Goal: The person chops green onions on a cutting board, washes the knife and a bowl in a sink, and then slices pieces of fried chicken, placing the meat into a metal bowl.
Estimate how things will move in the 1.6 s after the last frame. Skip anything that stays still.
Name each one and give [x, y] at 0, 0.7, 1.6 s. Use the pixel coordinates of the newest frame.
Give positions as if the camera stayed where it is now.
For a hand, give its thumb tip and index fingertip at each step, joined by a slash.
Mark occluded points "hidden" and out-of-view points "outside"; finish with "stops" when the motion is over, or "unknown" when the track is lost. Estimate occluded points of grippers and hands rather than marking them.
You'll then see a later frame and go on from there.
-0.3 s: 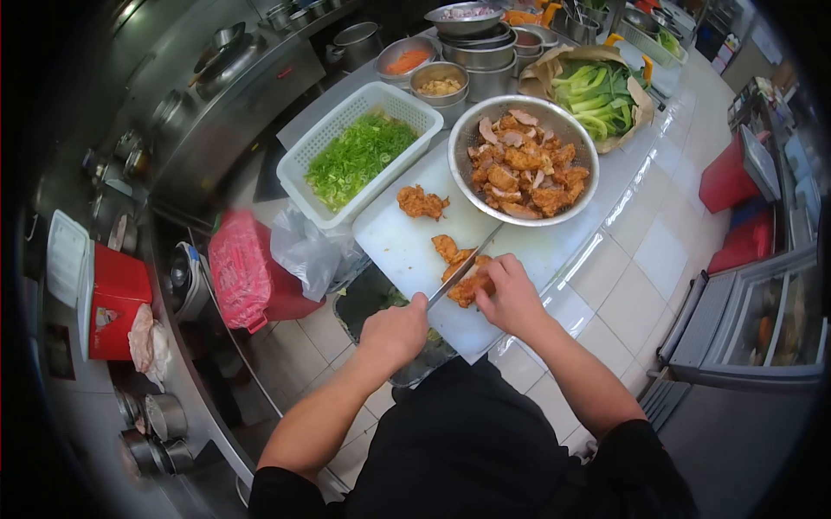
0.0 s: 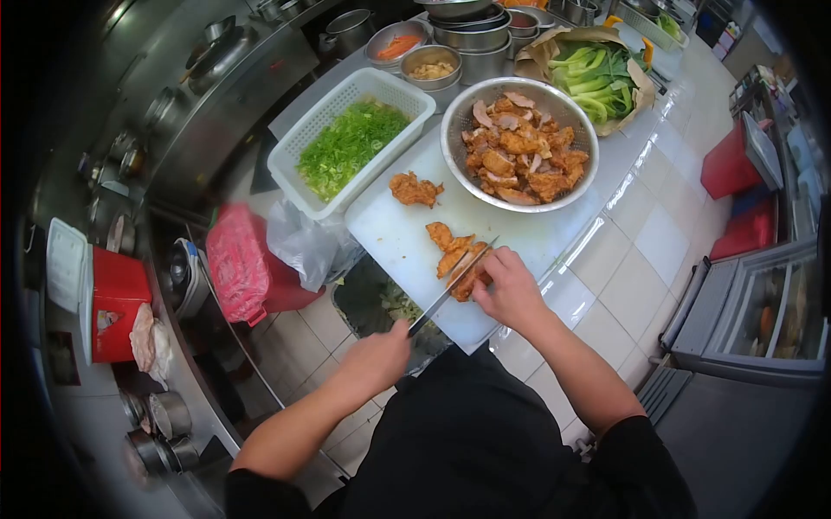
yellow-handled kitchen knife: [432, 309] [395, 311] [371, 297]
left hand: [409, 343]/[397, 337] [388, 342]/[388, 345] [368, 338]/[365, 341]
right hand: [481, 285]/[484, 273] [445, 294]/[433, 241] [435, 192]/[442, 164]

